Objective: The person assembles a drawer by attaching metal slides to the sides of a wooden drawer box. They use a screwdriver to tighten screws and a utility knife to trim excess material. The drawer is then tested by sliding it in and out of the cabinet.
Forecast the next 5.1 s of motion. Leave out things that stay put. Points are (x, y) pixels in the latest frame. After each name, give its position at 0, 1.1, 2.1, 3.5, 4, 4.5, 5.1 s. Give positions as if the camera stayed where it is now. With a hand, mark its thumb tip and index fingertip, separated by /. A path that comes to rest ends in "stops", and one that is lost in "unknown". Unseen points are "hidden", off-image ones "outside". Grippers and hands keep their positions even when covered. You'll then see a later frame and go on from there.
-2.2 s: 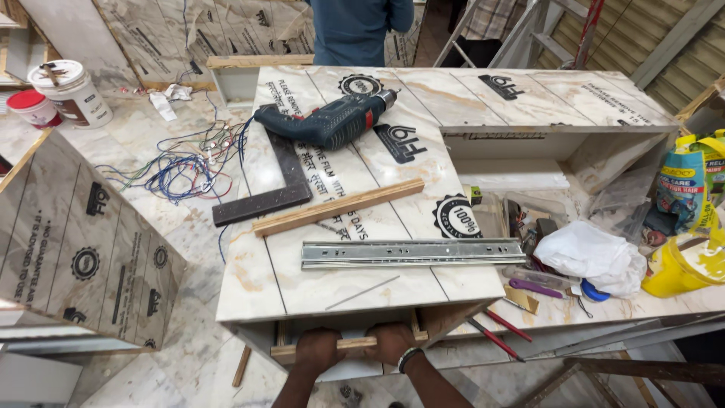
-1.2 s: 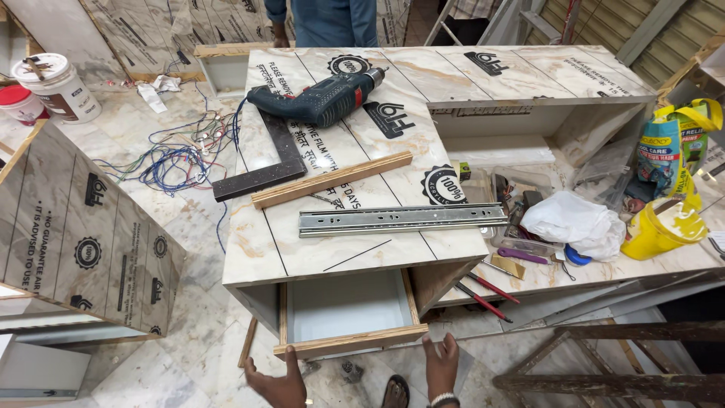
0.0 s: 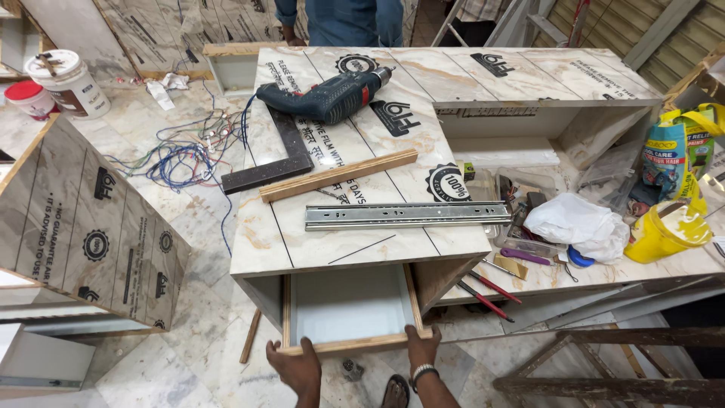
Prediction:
wooden drawer with white bottom: (349, 306) (350, 312) (353, 347) (354, 326) (351, 316) (349, 293) (351, 299)
left hand: (306, 339)/(268, 346) (307, 351)/(276, 354) (299, 404)/(291, 375) (357, 387)/(339, 383) (354, 349)/(336, 356) (346, 302)/(333, 299) (358, 341)/(332, 336)
right hand: (407, 323)/(434, 323) (408, 335)/(425, 336) (418, 393)/(421, 374) (372, 373)/(387, 376) (368, 336)/(377, 340) (362, 297)/(369, 290) (371, 333)/(379, 324)

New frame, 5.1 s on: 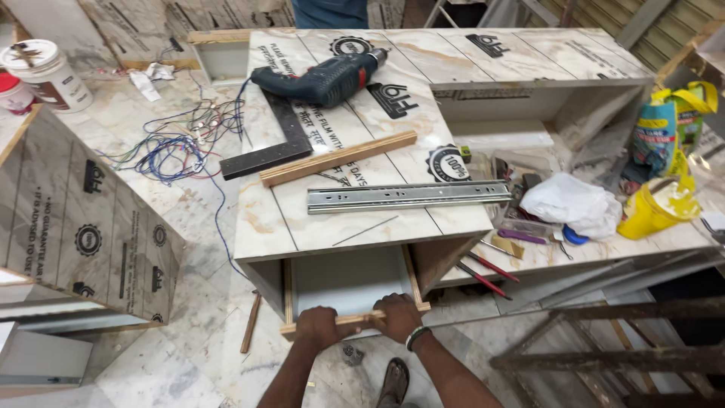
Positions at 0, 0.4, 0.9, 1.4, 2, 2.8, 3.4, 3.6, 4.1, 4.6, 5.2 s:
wooden drawer with white bottom: (349, 286) (361, 286) (358, 281) (354, 273) (361, 275) (342, 276) (344, 284) stops
left hand: (358, 327)/(331, 324) (363, 334)/(337, 331) (369, 322)/(355, 312) (364, 299)/(350, 285) (406, 333)/(401, 325) (343, 290)/(333, 289) (342, 293)/(321, 302) (342, 291)/(319, 301) (346, 294)/(322, 300) (348, 304)/(325, 309) (348, 310)/(326, 311)
right hand: (370, 319)/(378, 311) (454, 315)/(455, 303) (486, 232)/(489, 233) (525, 242)/(515, 234) (338, 365)/(335, 365) (370, 285)/(374, 288) (374, 279)/(377, 279) (374, 279)/(377, 278) (368, 287)/(377, 286) (372, 298)/(378, 296) (374, 302)/(383, 304)

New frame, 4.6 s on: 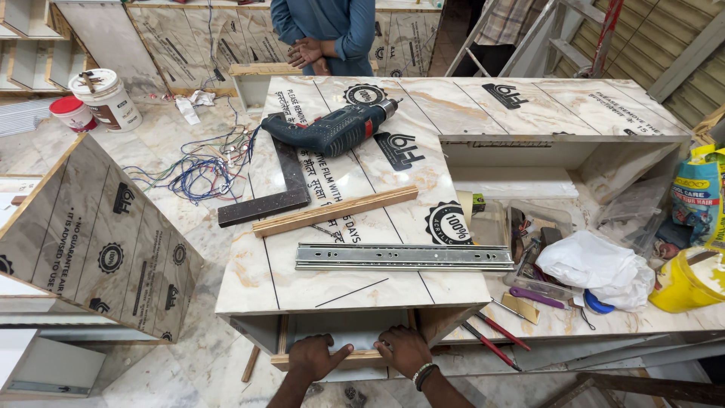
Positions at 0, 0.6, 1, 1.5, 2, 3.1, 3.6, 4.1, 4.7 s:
thin metal screwdriver shaft: (511, 309) (511, 309) (511, 309) (511, 309) (511, 309) (511, 309) (511, 309) (503, 295) (468, 358)
left hand: (352, 349)/(329, 349) (350, 355)/(329, 352) (348, 353)/(331, 352) (357, 340)/(353, 328) (380, 337)/(392, 328) (377, 383)/(370, 356) (374, 383)/(365, 358) (372, 385)/(364, 361) (414, 392)/(410, 371)
right hand: (377, 345)/(383, 344) (378, 350)/(388, 352) (378, 351)/(387, 351) (364, 343)/(374, 324) (398, 316)/(396, 313) (486, 344)/(503, 317) (486, 318)/(495, 302) (501, 300)/(503, 296) (466, 399)/(461, 396)

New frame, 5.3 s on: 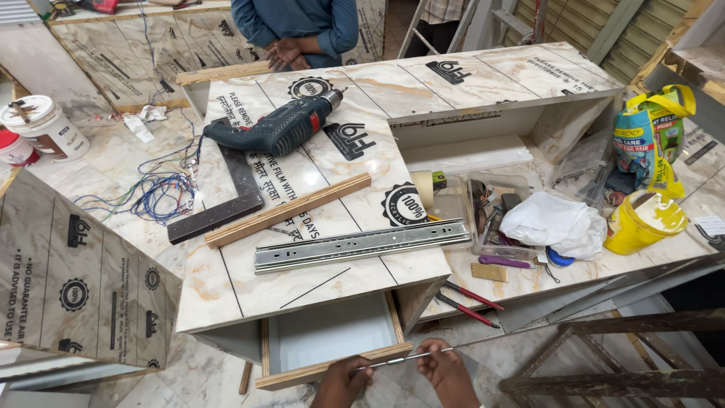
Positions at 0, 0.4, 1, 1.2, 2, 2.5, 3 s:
thin metal screwdriver shaft: (403, 358) (383, 348) (380, 352) (386, 347) (386, 343) (398, 335) (407, 339)
left hand: (372, 370)/(372, 371) (344, 337)/(351, 337) (363, 327)/(368, 326) (367, 329)/(370, 325) (358, 314)/(362, 311) (376, 318)/(382, 314) (386, 320)/(397, 318)
right hand: (432, 347)/(424, 347) (426, 354)/(419, 353) (401, 379)/(398, 383) (400, 367)/(398, 370) (390, 367)/(386, 378) (400, 352)/(391, 359) (405, 345)/(393, 358)

